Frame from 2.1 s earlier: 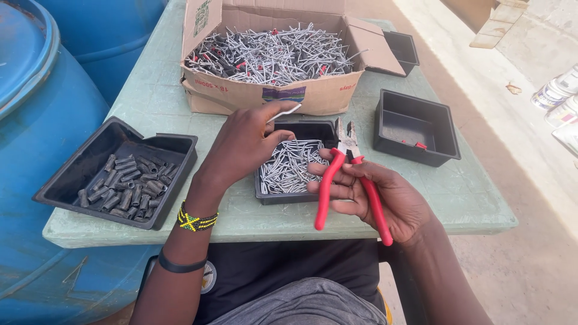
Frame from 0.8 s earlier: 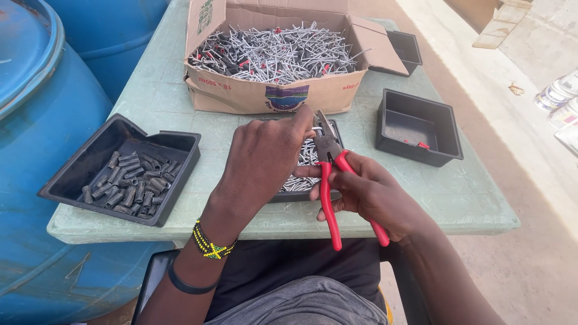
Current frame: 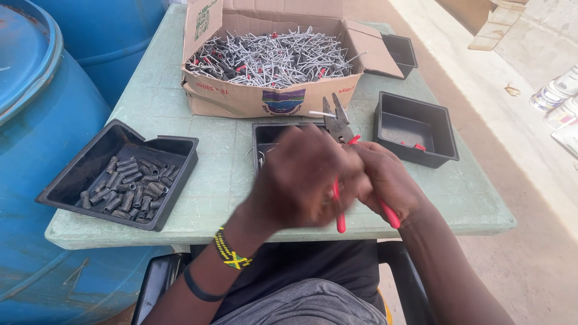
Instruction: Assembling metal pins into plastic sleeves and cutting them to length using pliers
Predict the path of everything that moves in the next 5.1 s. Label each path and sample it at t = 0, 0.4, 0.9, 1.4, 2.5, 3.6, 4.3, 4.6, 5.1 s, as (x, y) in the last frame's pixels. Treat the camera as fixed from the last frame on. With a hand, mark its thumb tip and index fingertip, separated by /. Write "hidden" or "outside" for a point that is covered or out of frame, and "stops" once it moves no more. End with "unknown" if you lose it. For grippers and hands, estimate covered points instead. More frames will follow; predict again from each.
red-handled pliers: (345, 144) (327, 142) (335, 148) (322, 145) (332, 146) (355, 139) (408, 118) (394, 133) (356, 155)
silver metal pin: (322, 114) (308, 110) (317, 117) (309, 113) (312, 118) (304, 121) hidden hidden hidden
left hand: (363, 175)/(353, 165) (389, 272)/(383, 231) (397, 275)/(376, 245) (395, 251)/(359, 244) (304, 106)/(301, 128) (298, 119)/(291, 124) (245, 67)/(261, 63) (270, 71)/(269, 77) (255, 53)/(260, 49)
right hand: (336, 155)/(327, 167) (323, 144)/(294, 150) (315, 148)/(323, 169) (311, 139)/(323, 170) (318, 145)/(294, 158) (349, 145)/(328, 140) (395, 125)/(374, 119) (371, 139)/(367, 150) (352, 140)/(354, 140)

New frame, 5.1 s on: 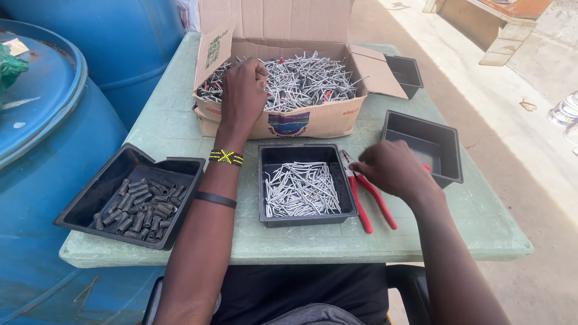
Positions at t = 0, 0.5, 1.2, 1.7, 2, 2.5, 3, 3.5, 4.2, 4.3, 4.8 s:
black plastic sleeve: hidden hidden (293, 63) (155, 121) (145, 167) (129, 173) stops
left hand: (262, 81)/(266, 77) (263, 74)/(262, 72) (267, 82)/(265, 79) (263, 78)/(263, 85) (243, 79)/(247, 81) (279, 53)/(276, 47) (267, 51)/(288, 69) (260, 69)/(259, 90) (262, 76)/(260, 97) (263, 77)/(260, 94) (265, 77)/(261, 89)
right hand: (355, 162)/(358, 162) (335, 92)/(345, 88) (292, 55)/(289, 58) (153, 128)/(143, 117) (158, 132)/(131, 103) (302, 74)/(298, 71) (318, 109)/(315, 106) (316, 89)/(311, 79) (300, 80)/(289, 74) (298, 82)/(292, 76) (314, 56)/(312, 44)

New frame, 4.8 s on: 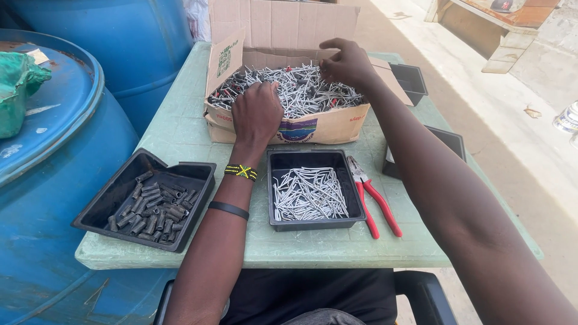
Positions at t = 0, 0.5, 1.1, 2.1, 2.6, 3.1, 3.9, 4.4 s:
left hand: (275, 84)/(271, 96) (275, 86)/(270, 99) (271, 84)/(270, 105) (308, 86)/(306, 95) (297, 95)/(300, 89) (296, 94)/(300, 97) (290, 59)/(295, 58) (296, 53)/(300, 53)
right hand: (322, 64)/(319, 52) (324, 89)/(316, 92) (333, 62)/(324, 52) (317, 74)/(316, 77) (308, 96)/(303, 92) (306, 101)/(304, 98) (314, 72)/(316, 81) (306, 71)/(302, 76)

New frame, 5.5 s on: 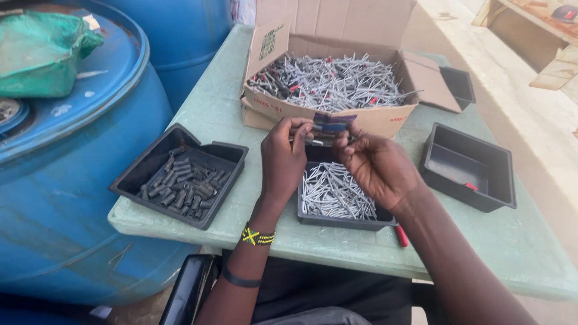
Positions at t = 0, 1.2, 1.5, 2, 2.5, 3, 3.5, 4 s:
short bent metal pin: (314, 143) (315, 140) (307, 139) (293, 137) (296, 131) (333, 141) (356, 141) hidden
left hand: (307, 122)/(311, 123) (306, 123)/(309, 122) (305, 122)/(306, 120) (284, 118)/(284, 117) (282, 148)/(271, 108) (304, 144)/(303, 132) (233, 144)/(258, 114) (347, 98)/(349, 87)
right hand: (351, 146)/(345, 123) (302, 88)/(297, 97) (310, 141)/(314, 126) (313, 144)/(314, 135) (321, 135)/(322, 130) (351, 144)/(348, 138) (372, 137)/(373, 136) (372, 84)/(374, 85)

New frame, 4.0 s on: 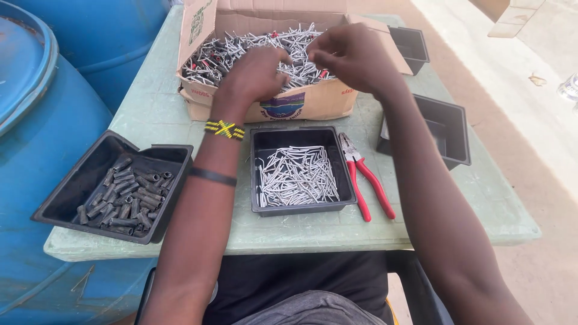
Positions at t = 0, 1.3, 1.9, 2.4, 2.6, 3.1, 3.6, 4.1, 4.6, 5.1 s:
red-handled pliers: (356, 164) (356, 164) (356, 164) (356, 164) (356, 164) (356, 164) (356, 164) (356, 164) (351, 169) (363, 143)
long thin metal pin: hidden hidden (334, 24) (330, 27) (327, 31) (327, 30) (315, 38) (306, 30) (299, 36) (300, 30)
thin bent metal pin: hidden hidden (261, 33) (269, 35) (278, 37) hidden hidden hidden hidden hidden
left hand: (287, 77)/(289, 64) (257, 48)/(265, 41) (263, 36)/(269, 41) (265, 40)/(273, 42) (274, 41)/(277, 42) (261, 60)/(271, 60) (250, 80)/(262, 87) (293, 46)/(291, 44) (281, 47)/(275, 60) (281, 45)/(280, 51)
right hand: (306, 58)/(310, 59) (316, 38)/(308, 38) (330, 25)/(325, 18) (335, 19)/(329, 16) (330, 20)/(325, 17) (328, 23)/(323, 25) (325, 27)/(324, 31) (325, 20)/(322, 19) (354, 202)/(367, 170) (382, 169)/(381, 167)

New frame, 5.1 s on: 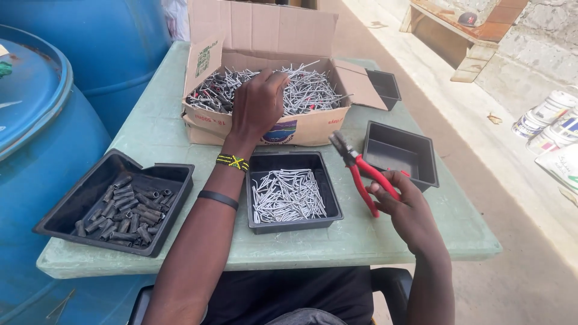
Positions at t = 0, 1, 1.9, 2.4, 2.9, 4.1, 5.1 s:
red-handled pliers: (356, 162) (328, 156) (322, 169) (324, 174) (325, 172) (319, 170) (327, 176)
long thin metal pin: (303, 68) (313, 115) (305, 137) (308, 138) (311, 142) (297, 132) hidden
left hand: (287, 79)/(284, 84) (279, 118)/(295, 114) (278, 136)/(291, 140) (277, 135)/(292, 141) (278, 139)/(295, 143) (284, 142)/(285, 146) (291, 159)/(289, 151)
right hand: (373, 184)/(372, 183) (342, 198)/(332, 195) (328, 201)/(312, 186) (324, 200)/(317, 187) (326, 191)/(319, 183) (315, 174)/(286, 181) (330, 199)/(293, 180)

